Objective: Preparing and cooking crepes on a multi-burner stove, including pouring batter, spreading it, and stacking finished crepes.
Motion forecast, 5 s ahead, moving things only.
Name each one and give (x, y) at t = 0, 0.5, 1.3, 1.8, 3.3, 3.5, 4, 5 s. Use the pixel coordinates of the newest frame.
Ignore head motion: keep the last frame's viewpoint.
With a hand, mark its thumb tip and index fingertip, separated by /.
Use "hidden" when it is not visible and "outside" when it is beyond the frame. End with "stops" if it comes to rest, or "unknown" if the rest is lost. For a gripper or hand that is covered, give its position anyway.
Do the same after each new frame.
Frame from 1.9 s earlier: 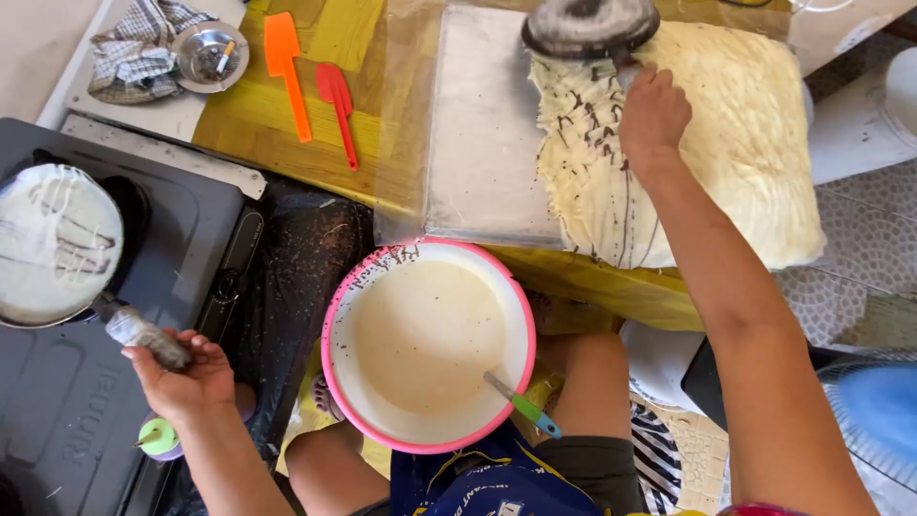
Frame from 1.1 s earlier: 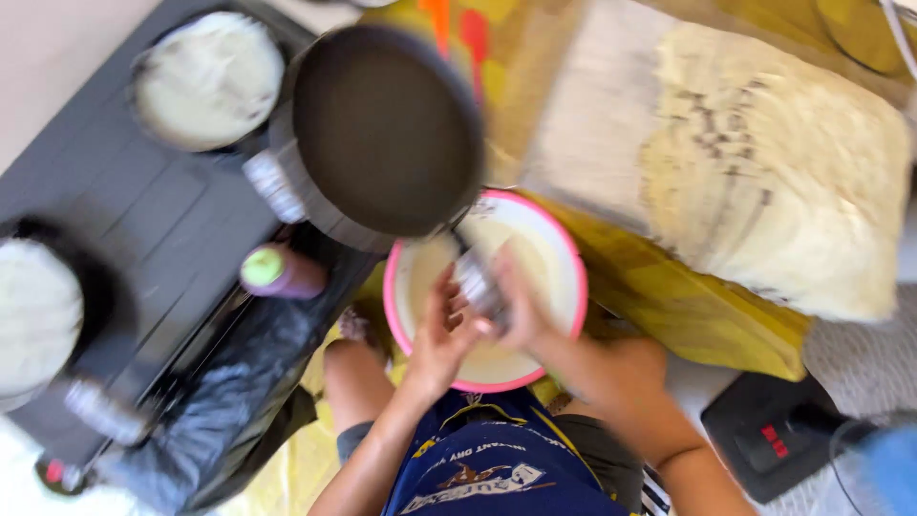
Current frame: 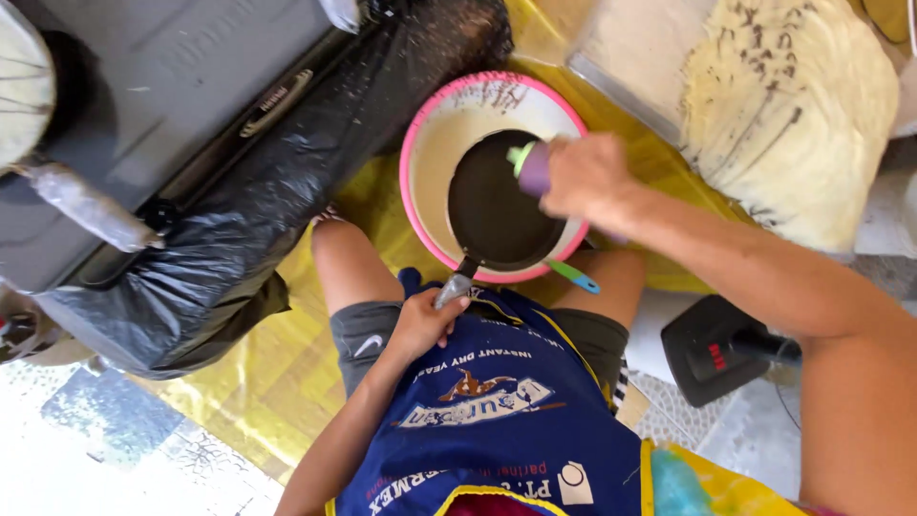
black frying pan with wrapped handle: (507, 201) (499, 179) (300, 143) (471, 163) (517, 116) (543, 175) (566, 176) (535, 187)
purple squeeze bottle with green cap: (556, 175) (606, 244) (417, 159) (312, 111) stops
ladle with green handle: (565, 271) (565, 271) (567, 242) (569, 222) (568, 192) (565, 192) (616, 180) (539, 258)
left hand: (465, 302)/(451, 318) (460, 293)/(447, 310) (358, 319)/(354, 323) (426, 270)/(398, 280) (475, 229)/(477, 251) (481, 228)/(474, 258) (485, 267)/(470, 281) (436, 246)/(414, 257)
right hand: (542, 209)/(566, 168) (559, 263)/(597, 229) (444, 208)/(450, 176) (610, 243)/(610, 243) (630, 261)/(627, 225) (607, 251)/(610, 221) (643, 246)/(657, 214) (566, 280)/(559, 272)

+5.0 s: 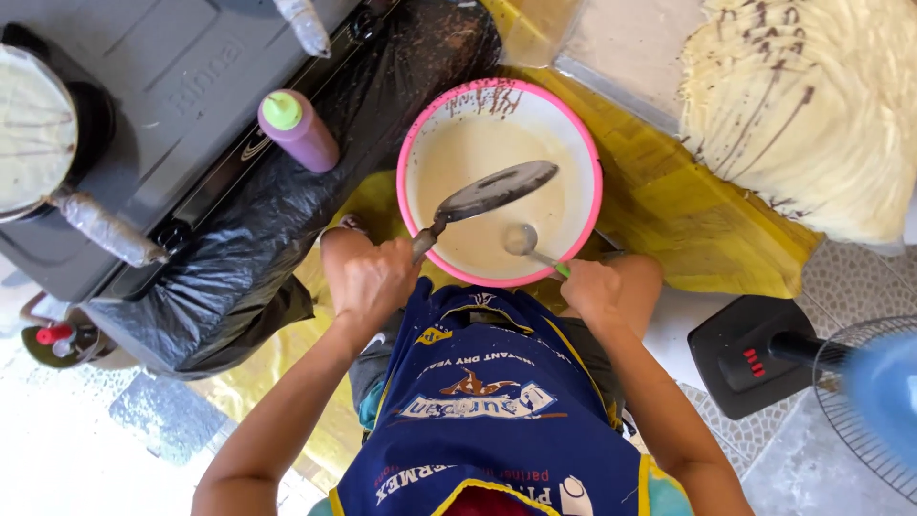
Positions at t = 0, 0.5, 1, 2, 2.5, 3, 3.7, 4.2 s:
black frying pan with wrapped handle: (496, 189) (482, 184) (444, 179) outside hidden hidden (5, 128) (5, 128)
black frying pan with wrapped handle: (29, 132) (29, 132) (29, 132) (499, 45) outside outside (252, 129) (266, 202)
purple squeeze bottle with green cap: (299, 132) (299, 132) (299, 132) (299, 132) (299, 132) (299, 132) (327, 128) (347, 125)
left hand: (420, 252)/(398, 263) (407, 253)/(406, 266) (428, 271)/(425, 281) (55, 222)/(114, 228) unknown
right hand: (570, 281)/(565, 273) (520, 265)/(530, 235) (118, 210)/(162, 215) (583, 185)/(537, 168) (823, 51)/(877, 7) (816, 51)/outside (398, 233)/(400, 247) (326, 137)/(354, 87)

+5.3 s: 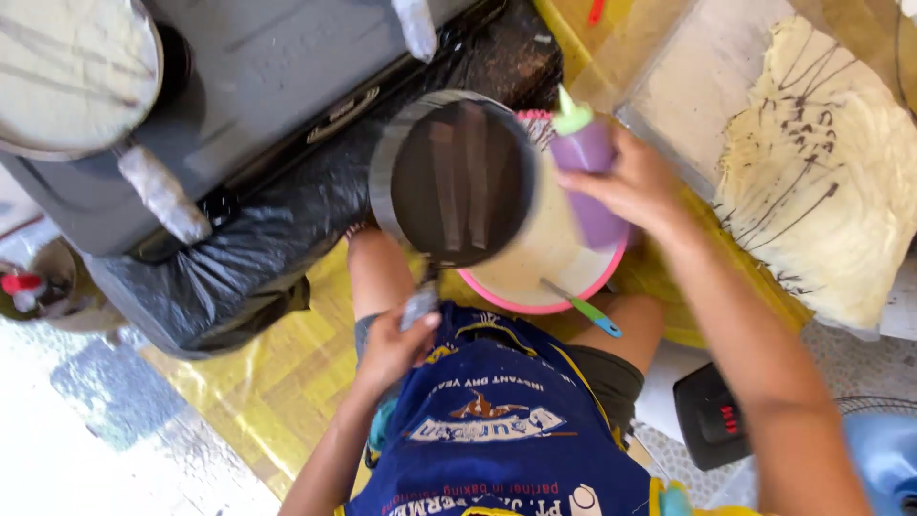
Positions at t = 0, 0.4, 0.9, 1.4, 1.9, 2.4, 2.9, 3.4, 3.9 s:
black frying pan with wrapped handle: (454, 179) (125, 184) (476, 177) (519, 184) (531, 185) (511, 171) (570, 178) (578, 227) (551, 196)
purple squeeze bottle with green cap: (589, 175) (363, 123) stops
ladle with green handle: (579, 305) (579, 305) (568, 290) (640, 279) (613, 238) (629, 194) (608, 224) (613, 229) (641, 230)
left hand: (435, 315)/(431, 328) (310, 348)/(304, 344) (437, 303)/(415, 314) (446, 267)/(417, 275) (474, 253)/(463, 279) (463, 270)/(469, 295) (508, 246)/(504, 277) (507, 291)/(489, 310) (482, 283)/(472, 302)
right hand: (552, 189)/(586, 145) (342, 155)/(377, 96) (582, 308)/(585, 313) (678, 314)/(676, 299) (658, 296)/(652, 268) (674, 261)/(672, 227) (652, 291)/(653, 259) (635, 290)/(642, 262) (664, 300)/(679, 274)

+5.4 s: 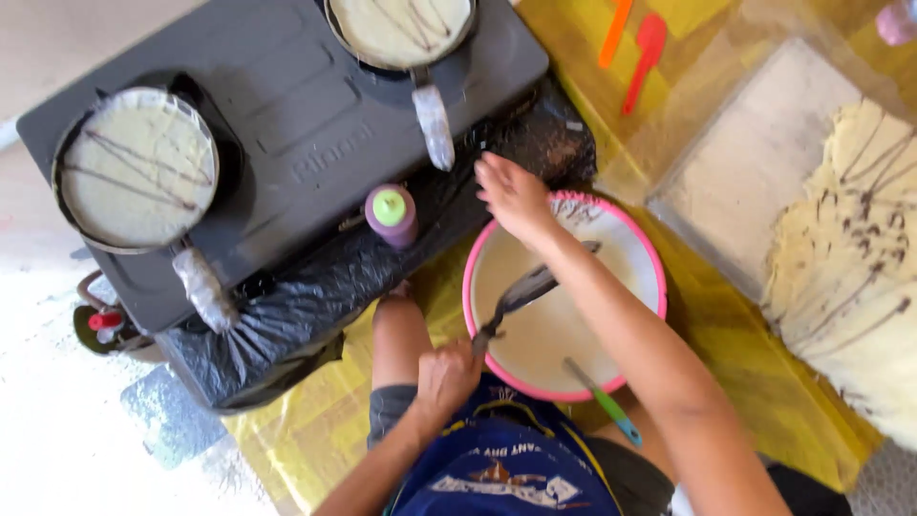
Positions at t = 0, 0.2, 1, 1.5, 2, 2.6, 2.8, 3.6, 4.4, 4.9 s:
black frying pan with wrapped handle: (400, 22) (400, 4) (753, 178) outside outside (835, 81) (530, 131) (344, 289) (541, 341) (193, 286)
black frying pan with wrapped handle: (545, 278) (523, 293) (396, 6) (378, 28) stops
purple squeeze bottle with green cap: (391, 215) (391, 215) (391, 215) (391, 215) (391, 215) (391, 215) (391, 215) (482, 262) (635, 439) (404, 230)
left hand: (485, 358)/(466, 356) (495, 365)/(482, 382) (429, 96)/(445, 118) (469, 221)/(520, 249) (474, 311)/(502, 330) (538, 373)/(537, 362) (547, 375)/(520, 305) (374, 409)/(374, 440) (497, 428)/(487, 439) (303, 439)/(311, 440)
right hand: (479, 165)/(487, 156) (434, 90)/(416, 114) (780, 337)/(734, 303) (916, 275)/outside outside (870, 235)/(904, 187) (585, 301)/(564, 304) (450, 273)/(499, 212) (599, 451)/(620, 395) (387, 263)/(411, 206)

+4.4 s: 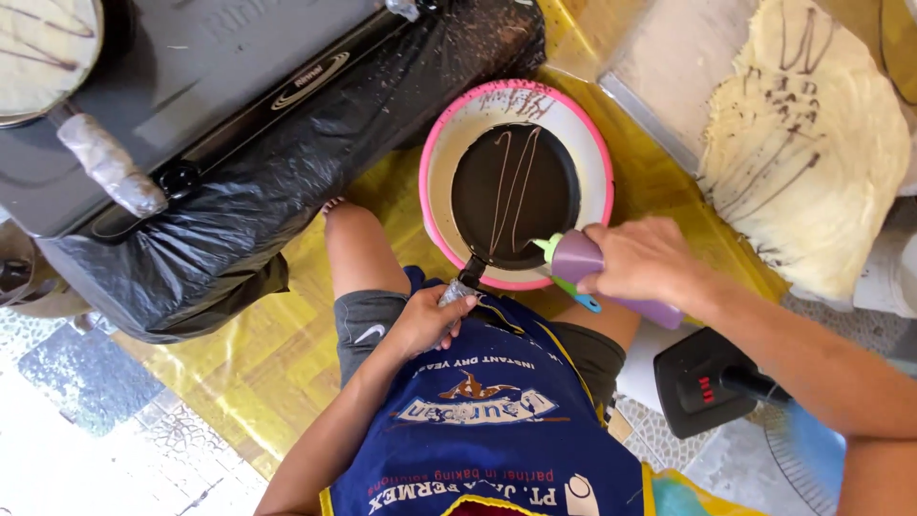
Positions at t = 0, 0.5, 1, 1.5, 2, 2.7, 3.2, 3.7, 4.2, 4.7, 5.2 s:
black frying pan with wrapped handle: (516, 196) (106, 108) (451, 161) (507, 172) (541, 174) (521, 132) (579, 197) (603, 194) (624, 203) (612, 190) (618, 213)
purple squeeze bottle with green cap: (609, 275) (357, 93) (342, 91) stops
ladle with green handle: (570, 290) (554, 278) (538, 267) (631, 240) (615, 221) (655, 187) (638, 201) (676, 223) (670, 209) (673, 216) (658, 210)
left hand: (473, 299)/(464, 313) (273, 318)/(282, 322) (417, 292)/(404, 320) (427, 254)/(395, 254) (456, 228)/(446, 248) (468, 253)/(468, 261) (506, 235)/(490, 257) (499, 273)/(483, 281) (504, 277)/(493, 288) (503, 273)/(492, 283) (498, 282)/(486, 298)
right hand: (578, 290)/(591, 244) (341, 133)/(362, 64) (560, 276)/(565, 278) (656, 271)/(659, 270) (646, 283)/(655, 256) (692, 260)/(694, 231) (655, 272)/(670, 241) (686, 294)/(705, 274) (679, 278)/(698, 255) (690, 294)/(710, 273) (666, 276)/(688, 256)

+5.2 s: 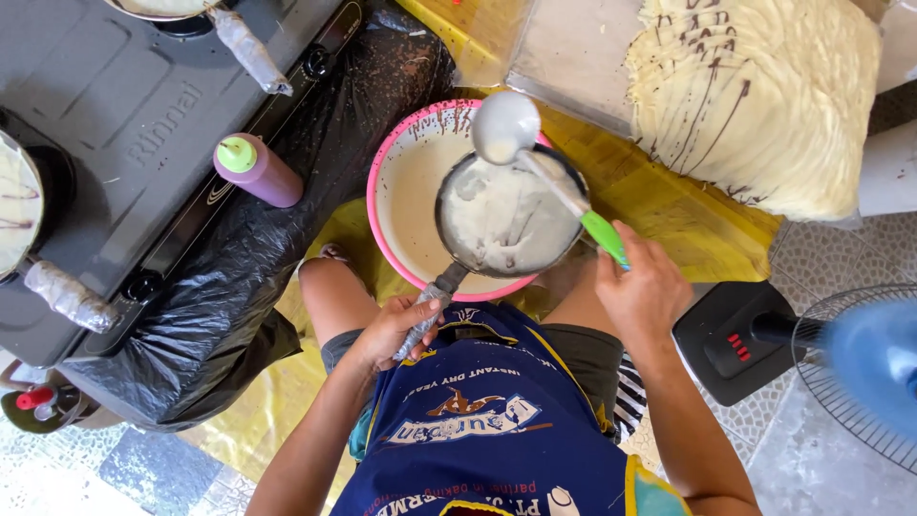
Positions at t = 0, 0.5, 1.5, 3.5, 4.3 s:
black frying pan with wrapped handle: (14, 204) (14, 204) outside outside (49, 318)
black frying pan with wrapped handle: (510, 209) (474, 194) (454, 181) outside outside
ladle with green handle: (562, 192) (532, 262) hidden (547, 270) hidden
left hand: (440, 300)/(438, 318) (395, 295)/(384, 292) (403, 280)/(407, 278) unknown
right hand: (604, 251)/(617, 225) (557, 281)/(565, 273) (72, 272)/(121, 276) (719, 29)/outside (242, 200)/(270, 125)

